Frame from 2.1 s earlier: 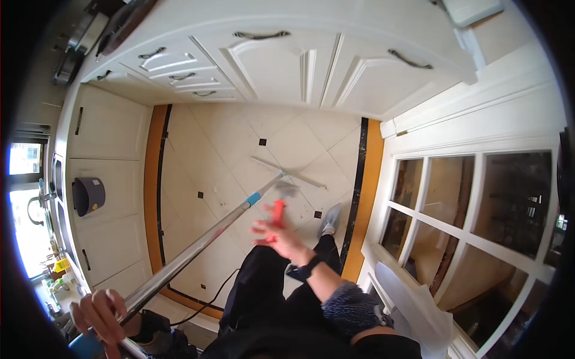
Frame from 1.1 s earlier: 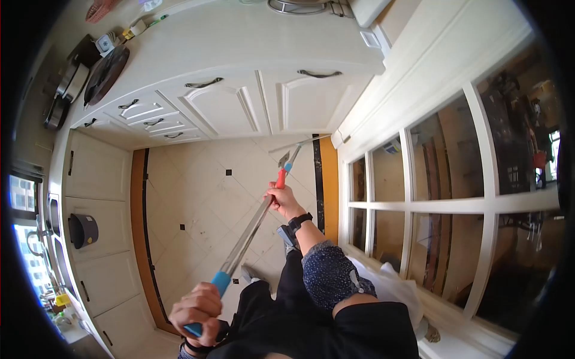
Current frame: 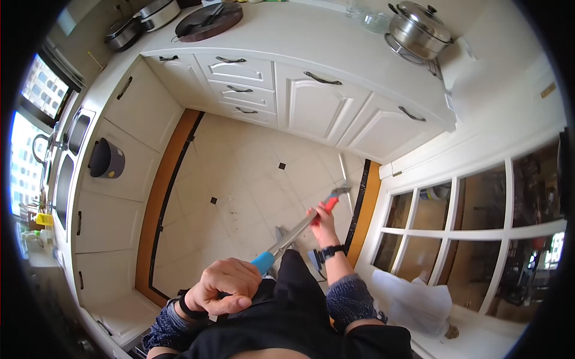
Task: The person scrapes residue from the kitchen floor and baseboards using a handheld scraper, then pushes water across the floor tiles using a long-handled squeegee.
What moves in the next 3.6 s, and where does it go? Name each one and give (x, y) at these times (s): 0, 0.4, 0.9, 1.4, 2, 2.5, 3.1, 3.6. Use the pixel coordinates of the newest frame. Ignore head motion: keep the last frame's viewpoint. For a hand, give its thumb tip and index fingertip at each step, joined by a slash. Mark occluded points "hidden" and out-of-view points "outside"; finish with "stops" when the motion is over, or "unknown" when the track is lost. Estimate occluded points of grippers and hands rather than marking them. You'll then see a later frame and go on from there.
long-handled squeegee with blue grip: (296, 232) (229, 184) (190, 195) (183, 212) (248, 202) (191, 178) (218, 192) (179, 146)
red-handled scraper: (332, 202) (267, 164) (212, 171) (196, 191) (293, 186) (214, 159) (250, 180) (226, 145)
left hand: (248, 303)/(229, 301) (131, 220)/(139, 240) (114, 252)/(125, 266) (108, 279)/(119, 295) (136, 219)/(141, 243) (107, 226)/(117, 246) (101, 209)/(108, 221) (89, 142)/(89, 161)
right hand: (315, 207)/(319, 202) (252, 175)/(256, 170) (205, 185)/(207, 182) (194, 203)/(195, 203) (275, 198)/(276, 197) (206, 171)/(206, 171) (242, 191)/(243, 195) (216, 154)/(217, 155)

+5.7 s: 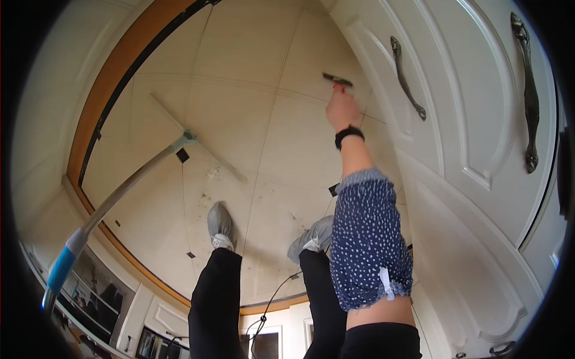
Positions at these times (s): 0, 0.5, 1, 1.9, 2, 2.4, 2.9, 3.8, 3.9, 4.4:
long-handled squeegee with blue grip: hidden hidden (117, 198) hidden hidden hidden outside hidden hidden hidden
red-handled scraper: hidden hidden (322, 201) hidden outside outside outside outside outside hidden

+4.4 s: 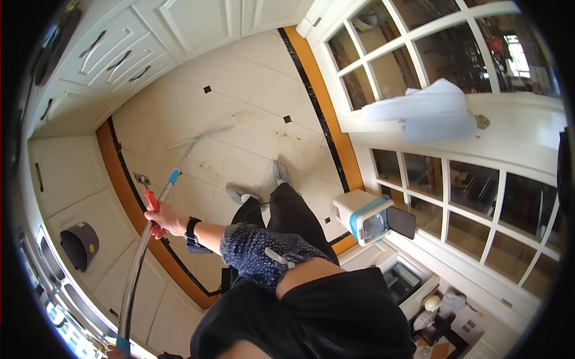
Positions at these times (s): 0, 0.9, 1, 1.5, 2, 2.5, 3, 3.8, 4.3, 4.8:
long-handled squeegee with blue grip: (144, 242) (235, 304) (231, 320) (139, 312) (71, 295) (57, 295) (42, 217) outside (138, 171) (184, 169)
red-handled scraper: (150, 196) (451, 95) (448, 94) (376, 85) (193, 81) (129, 12) outside (138, 119) (127, 159) (198, 180)
white glass-paned door with brass handle: (409, 40) (467, 22) (465, 19) outside outside hidden hidden hidden hidden hidden
right hand: (148, 211)/(151, 208) (447, 106)/(454, 96) (446, 105)/(453, 96) (379, 106)/(395, 92) (212, 55)/(215, 43) outside outside (147, 126)/(147, 129) (140, 171)/(139, 173) (211, 172)/(214, 170)

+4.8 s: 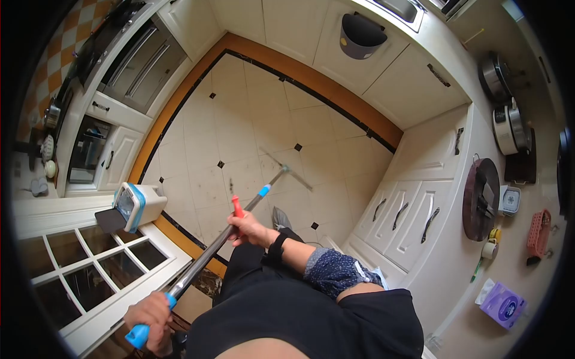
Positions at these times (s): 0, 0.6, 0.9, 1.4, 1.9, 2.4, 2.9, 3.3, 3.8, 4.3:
long-handled squeegee with blue grip: (221, 239) (288, 239) (232, 264) (227, 280) (189, 246) (158, 250) (163, 279) (164, 282) (172, 302) (197, 346)
red-handled scraper: (236, 203) (326, 202) (262, 214) (273, 226) (212, 188) (159, 216) (167, 247) (162, 253) (167, 273) (190, 308)
left hand: (161, 327)/(159, 329) (251, 306)/(237, 302) (198, 343)/(185, 339) (193, 350)/(184, 343) (166, 327)/(166, 325) (152, 296)/(160, 297) (159, 343)/(167, 340) (165, 325)/(172, 329) (180, 344)/(184, 348) outside
right hand: (228, 217)/(229, 217) (304, 207)/(307, 203) (252, 227)/(254, 224) (260, 233)/(263, 235) (208, 206)/(209, 205) (160, 227)/(161, 223) (173, 257)/(174, 253) (168, 262)/(168, 258) (175, 280)/(176, 277) (202, 316)/(202, 313)

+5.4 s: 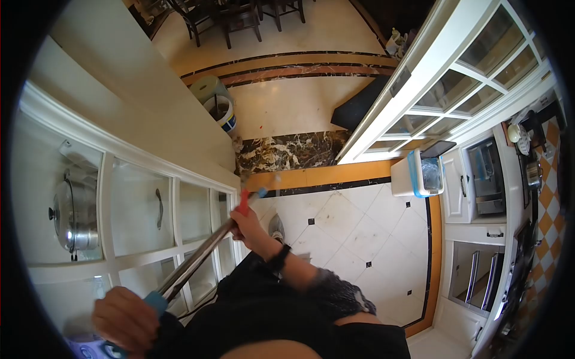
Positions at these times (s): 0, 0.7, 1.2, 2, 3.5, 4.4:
long-handled squeegee with blue grip: (216, 238) (348, 296) (292, 280) (303, 288) (254, 48) (241, 7)
red-handled scraper: (244, 197) (371, 278) (309, 231) (336, 280) (277, 79) (265, 33)
left hand: (114, 283)/(118, 294) (332, 340)/(324, 333) outside/(220, 356) (279, 295)/(271, 296) outside outside
right hand: (232, 210)/(235, 212) (355, 276)/(357, 278) (297, 240)/(298, 240) (321, 279)/(321, 283) (262, 81)/(265, 83) (253, 34)/(253, 36)

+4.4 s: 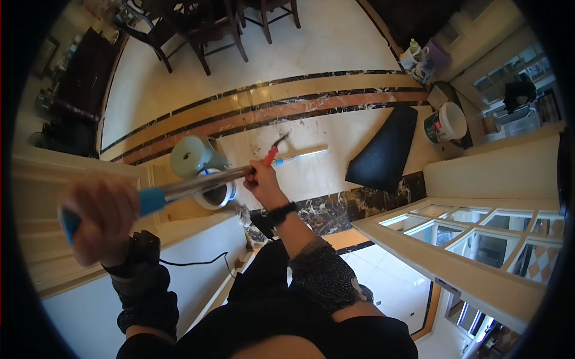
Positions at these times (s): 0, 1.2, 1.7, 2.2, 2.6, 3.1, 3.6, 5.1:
long-handled squeegee with blue grip: (225, 177) outside (416, 346) outside outside outside outside outside
red-handled scraper: (272, 153) (385, 334) (410, 332) outside outside outside outside outside
left hand: (81, 241)/(87, 234) outside outside outside outside outside outside outside
right hand: (251, 158)/(253, 162) (383, 330)/(383, 328) (413, 328)/(412, 325) outside outside outside outside/(400, 357) outside

